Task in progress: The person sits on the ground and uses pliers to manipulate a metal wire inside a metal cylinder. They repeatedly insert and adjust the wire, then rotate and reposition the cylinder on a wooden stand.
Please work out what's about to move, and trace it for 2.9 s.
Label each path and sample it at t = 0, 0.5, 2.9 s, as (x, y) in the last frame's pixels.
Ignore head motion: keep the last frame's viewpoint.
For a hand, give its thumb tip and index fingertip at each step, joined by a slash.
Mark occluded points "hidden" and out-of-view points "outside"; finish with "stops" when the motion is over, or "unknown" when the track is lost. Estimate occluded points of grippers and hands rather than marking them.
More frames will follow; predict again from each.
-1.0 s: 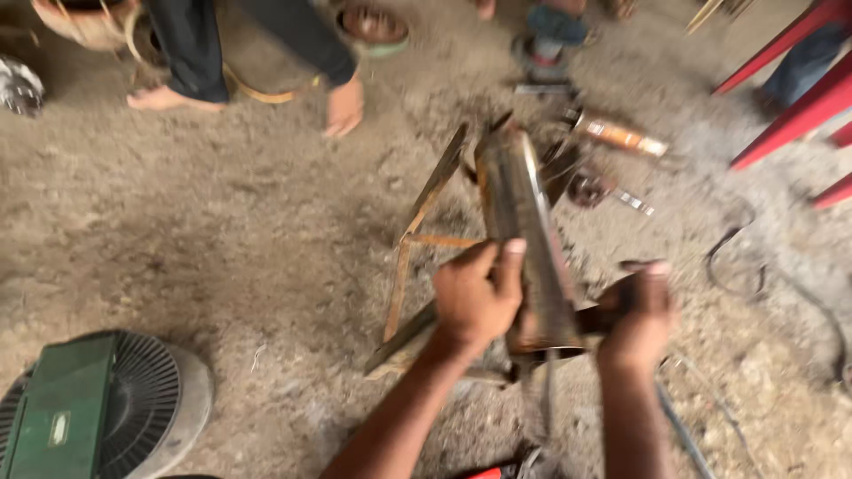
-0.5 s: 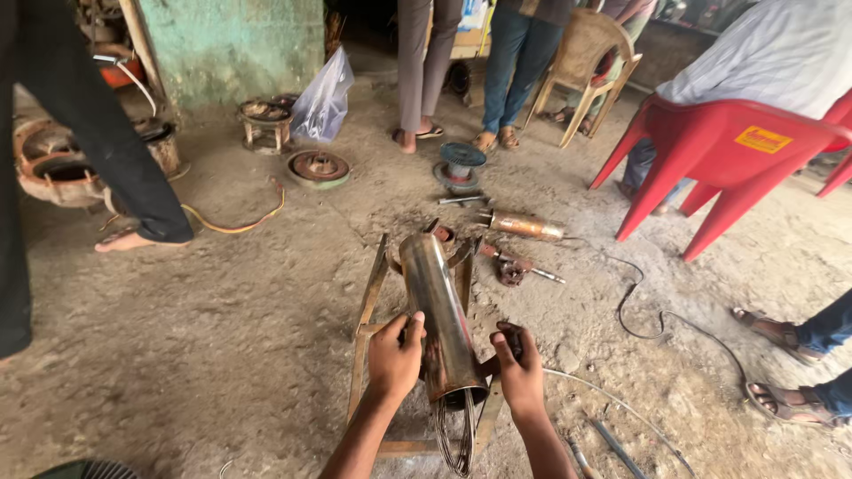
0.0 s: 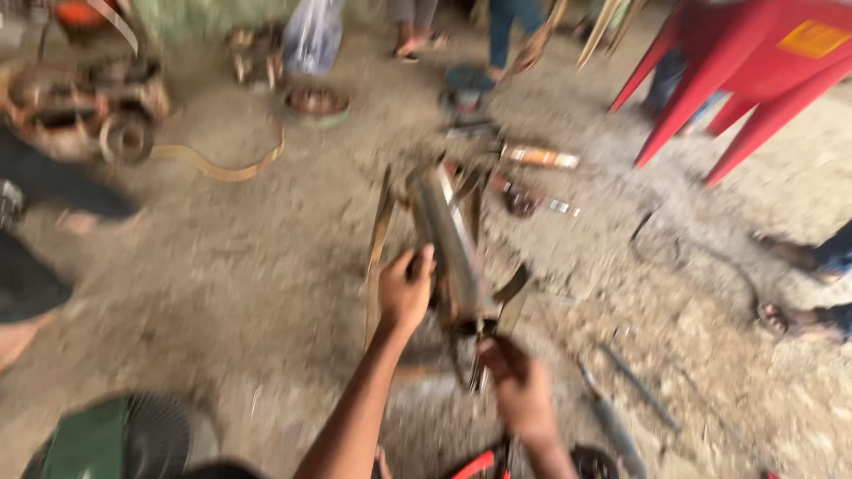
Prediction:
metal wire bundle: (469, 359) (475, 330) hidden
left hand: (430, 248)/(428, 260) (423, 251)/(422, 263) (510, 298)/(492, 288)
right hand: (487, 351)/(485, 345) (449, 342)/(451, 337) unknown

